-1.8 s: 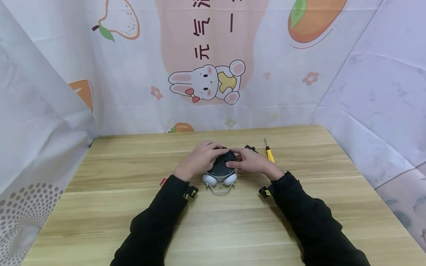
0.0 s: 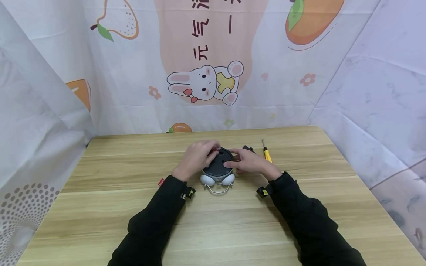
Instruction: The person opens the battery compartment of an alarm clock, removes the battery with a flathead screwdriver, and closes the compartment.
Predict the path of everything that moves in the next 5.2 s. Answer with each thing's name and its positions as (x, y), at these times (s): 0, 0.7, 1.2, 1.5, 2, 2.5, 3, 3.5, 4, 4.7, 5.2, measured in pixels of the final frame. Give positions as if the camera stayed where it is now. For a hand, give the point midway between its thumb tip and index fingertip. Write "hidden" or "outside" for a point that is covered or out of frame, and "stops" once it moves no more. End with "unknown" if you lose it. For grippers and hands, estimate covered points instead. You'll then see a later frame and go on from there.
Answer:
red AA battery: (216, 149) (185, 143) (173, 148) (171, 151) (170, 153) (170, 154) (170, 154) stops
left hand: (222, 150) (195, 142) (180, 149) (176, 151) (173, 155) (173, 154) (173, 155) (173, 154) (191, 147) (217, 162) (216, 163)
right hand: (228, 157) (229, 158) (229, 158) (229, 158) (229, 158) (229, 158) (229, 158) (229, 158) (228, 158) (248, 145) (251, 150)

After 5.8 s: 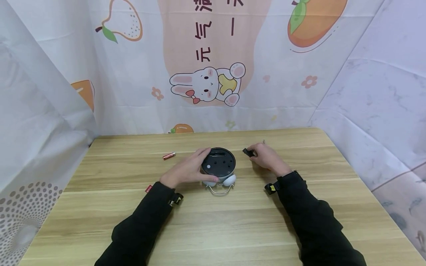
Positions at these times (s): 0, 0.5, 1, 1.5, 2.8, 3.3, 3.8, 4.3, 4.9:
black plastic battery cover: (249, 152) (246, 154) (245, 155) (245, 150) (221, 150) stops
left hand: (218, 164) (218, 165) (218, 165) (218, 164) (220, 151) (220, 155) stops
right hand: (253, 155) (253, 156) (252, 156) (250, 153) (230, 150) (227, 151) stops

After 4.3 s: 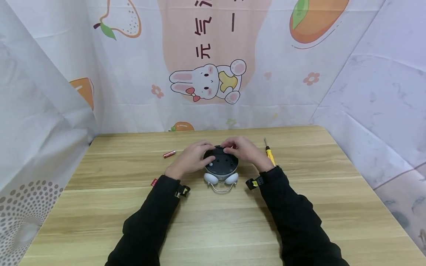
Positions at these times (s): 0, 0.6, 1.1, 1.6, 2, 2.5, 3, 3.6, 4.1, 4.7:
left hand: (219, 154) (218, 154) (218, 154) (219, 156) (221, 163) (222, 164) (220, 166) (213, 167) (216, 169) (216, 170)
right hand: (226, 149) (226, 150) (226, 150) (226, 151) (226, 154) (226, 155) (226, 154) (234, 168) (233, 170) (232, 170)

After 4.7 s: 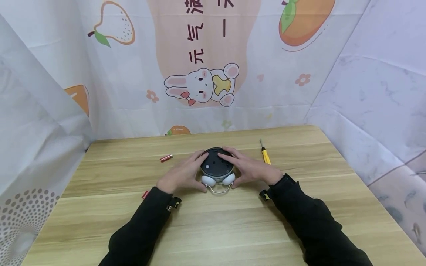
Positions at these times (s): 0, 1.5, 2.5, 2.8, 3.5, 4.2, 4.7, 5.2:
left hand: (213, 172) (209, 165) (210, 166) (209, 161) (209, 154) (211, 171) (214, 174) (214, 177)
right hand: (228, 171) (227, 163) (226, 161) (225, 157) (228, 152) (228, 151) (228, 165) (227, 164)

